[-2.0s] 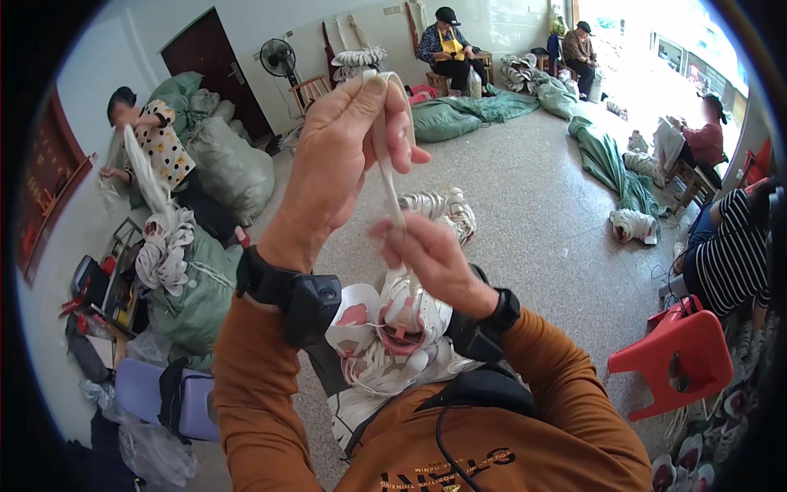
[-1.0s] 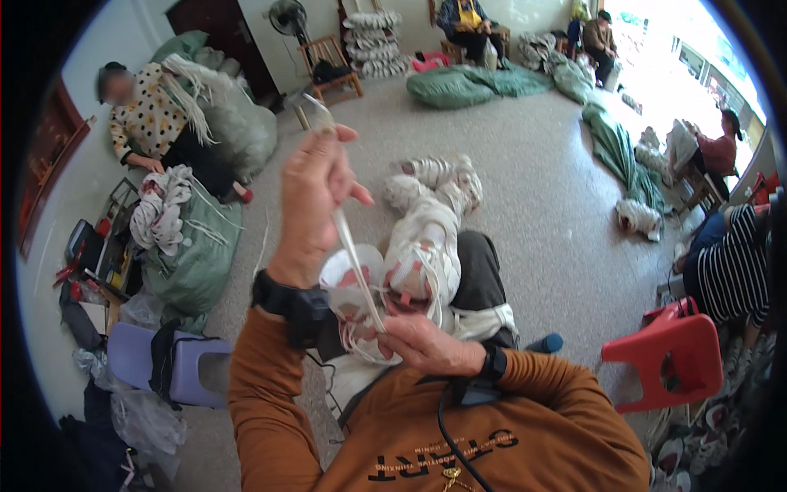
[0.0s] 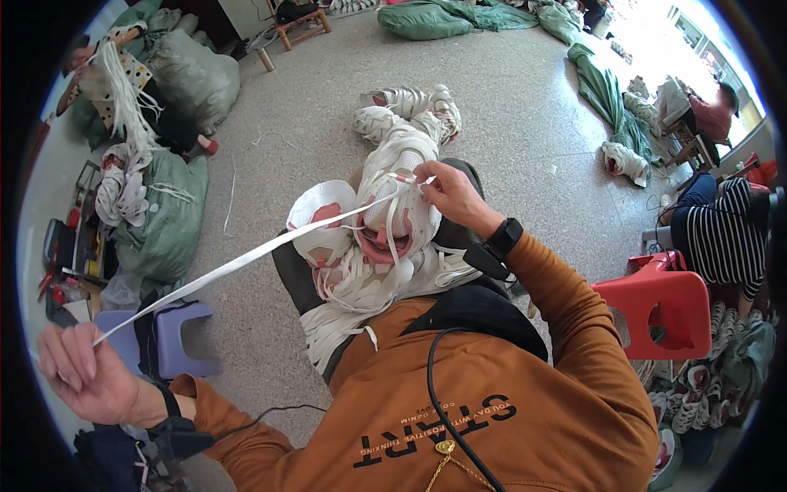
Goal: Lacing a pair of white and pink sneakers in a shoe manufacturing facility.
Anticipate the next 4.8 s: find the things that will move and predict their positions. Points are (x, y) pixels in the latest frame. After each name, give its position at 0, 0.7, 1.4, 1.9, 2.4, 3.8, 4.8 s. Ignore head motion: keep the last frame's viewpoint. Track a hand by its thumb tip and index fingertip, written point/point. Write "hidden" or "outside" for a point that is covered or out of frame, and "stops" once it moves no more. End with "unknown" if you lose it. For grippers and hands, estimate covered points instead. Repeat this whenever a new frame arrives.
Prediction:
white flat shoelace: (289, 237) (395, 202) (402, 199) (407, 200) (406, 203) (405, 206) (412, 209)
white and pink sneaker upper: (396, 216) (392, 201) (397, 199) (397, 209) (399, 216) (402, 211) (401, 225)
right hand: (424, 187)/(416, 175) (417, 195)/(415, 189) (424, 199)/(419, 199) (427, 204)/(423, 198) (423, 208)/(427, 204) (416, 226)/(423, 193) (416, 211)/(426, 209)

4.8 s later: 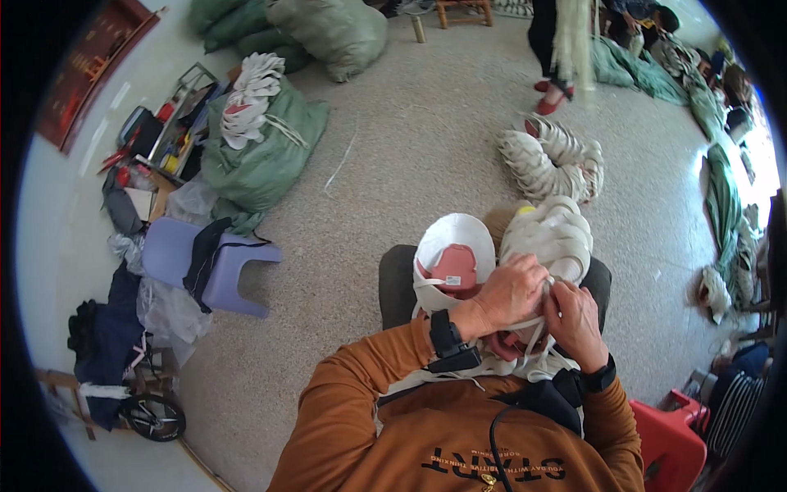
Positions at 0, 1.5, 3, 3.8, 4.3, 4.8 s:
white flat shoelace: (544, 295) (526, 338) (543, 292) (546, 291) (547, 298) (561, 292)
white and pink sneaker upper: (529, 311) (542, 301) (533, 298) stops
left hand: (538, 284)/(543, 275) (542, 303)/(543, 300) (513, 288)/(508, 289) (530, 288)/(526, 265) (520, 274)/(517, 266) (369, 210)/(372, 205)
right hand: (546, 299)/(556, 302) (501, 382)/(496, 382) (574, 340)/(567, 360) (580, 367)/(572, 388) (582, 391)/(570, 408) (675, 387)/(655, 414)

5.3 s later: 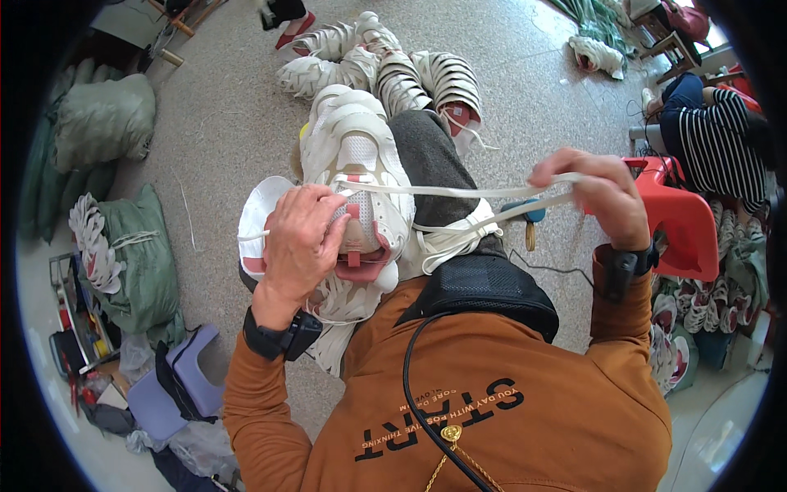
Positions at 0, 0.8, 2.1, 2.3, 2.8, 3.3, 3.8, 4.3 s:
white flat shoelace: (387, 189) (362, 200) (344, 184) (349, 183) (361, 189) stops
left hand: (340, 217)/(341, 198) (339, 214)/(341, 197) (184, 224)/(188, 214) (218, 237)/(221, 233) (317, 239)/(311, 229) (391, 222)/(372, 193) (393, 221)/(375, 192) (381, 211)/(390, 198)
right hand: (580, 187)/(571, 199) (398, 229)/(392, 228) (606, 191)/(599, 224) (655, 159)/(652, 182) (624, 131)/(614, 120) (401, 202)/(398, 204) (391, 198)/(391, 190) (395, 202)/(414, 201)

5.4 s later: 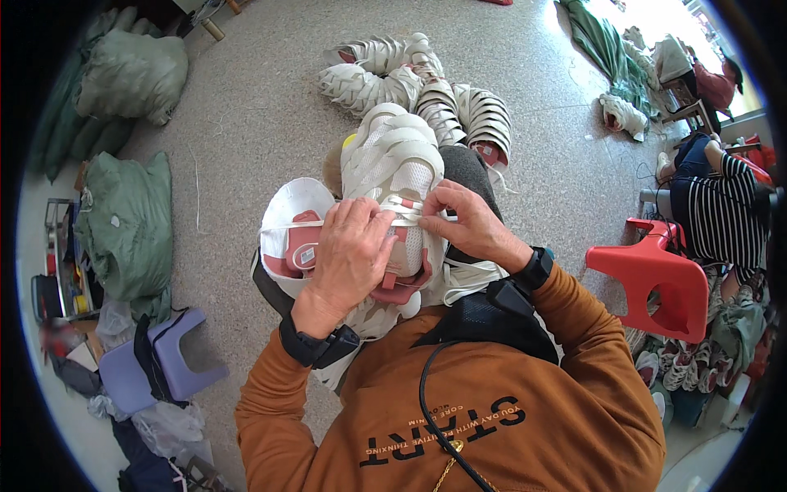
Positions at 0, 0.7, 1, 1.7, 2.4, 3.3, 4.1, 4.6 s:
white flat shoelace: (403, 214) (406, 207) (388, 215) (407, 212) (370, 223) (414, 202) (413, 204) (404, 198)
left hand: (391, 239)/(392, 218) (392, 217)/(391, 219) (273, 254)/(271, 260) (390, 216)/(390, 196) (324, 246)/(335, 223) (371, 200)/(372, 200) (382, 211)/(382, 203) (377, 207)/(378, 194)
right hand: (425, 222)/(430, 214) (409, 241)/(426, 227) (425, 237)/(428, 225) (420, 244)/(426, 214) (390, 224)/(389, 192) (526, 197)/(522, 193) (455, 246)/(450, 213) (435, 231)/(408, 207)

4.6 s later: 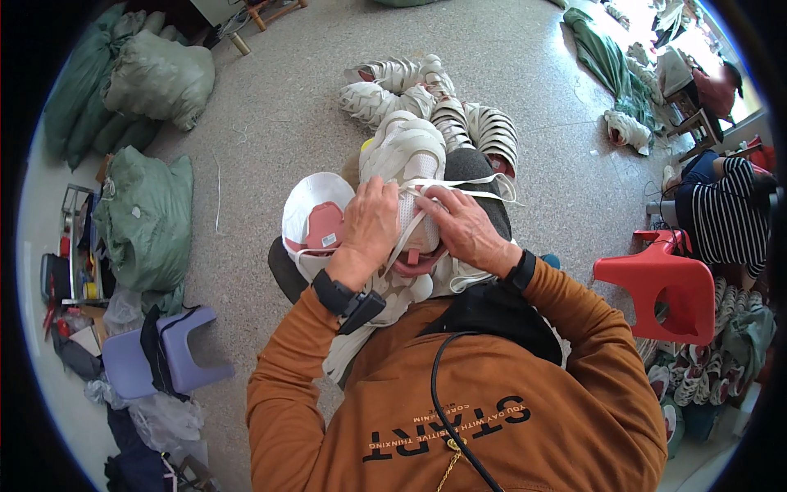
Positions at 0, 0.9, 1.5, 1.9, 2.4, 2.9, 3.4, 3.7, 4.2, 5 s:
white flat shoelace: (414, 192) (419, 208) (425, 209) (418, 208) (421, 219) (423, 234) (423, 226) (407, 201) stops
left hand: (390, 199)/(392, 189) (388, 212)/(385, 215) (401, 206)/(398, 197) (396, 214)/(390, 207) (408, 229)/(409, 217) (414, 223)/(410, 209) (418, 205)/(424, 198) (278, 193)/(294, 182) (221, 261)/(221, 257) (440, 238)/(429, 219)
right hand: (443, 223)/(418, 199) (473, 232)/(487, 239) (497, 209)/(496, 203) (446, 220)/(460, 228) (445, 246)/(458, 246) (436, 258)/(450, 256) (432, 253)/(443, 251) (456, 250)/(464, 255) (617, 193)/(618, 210) (449, 218)/(447, 223)

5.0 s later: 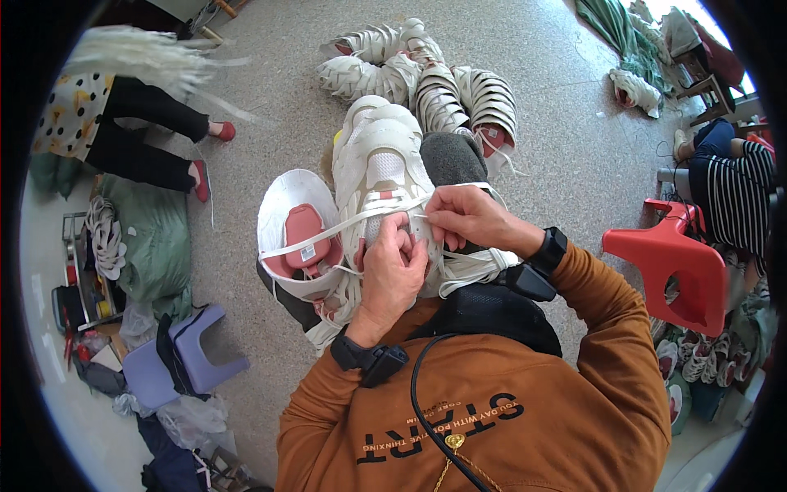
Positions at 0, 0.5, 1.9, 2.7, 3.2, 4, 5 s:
white flat shoelace: (384, 209) (379, 211) (379, 219) (389, 215) (386, 216) (401, 217) (399, 208)
left hand: (423, 240)/(409, 220) (429, 241)/(411, 213) (360, 251)/(357, 235) (390, 244)/(386, 231) (386, 245)/(376, 250) (381, 224)/(379, 205) (349, 229)/(355, 221)
right hand: (430, 217)/(429, 223) (428, 217)/(431, 210) (417, 239)/(417, 232) (423, 220)/(428, 209) (420, 238)/(432, 226) (423, 240)/(422, 215) (549, 161)/(538, 159)

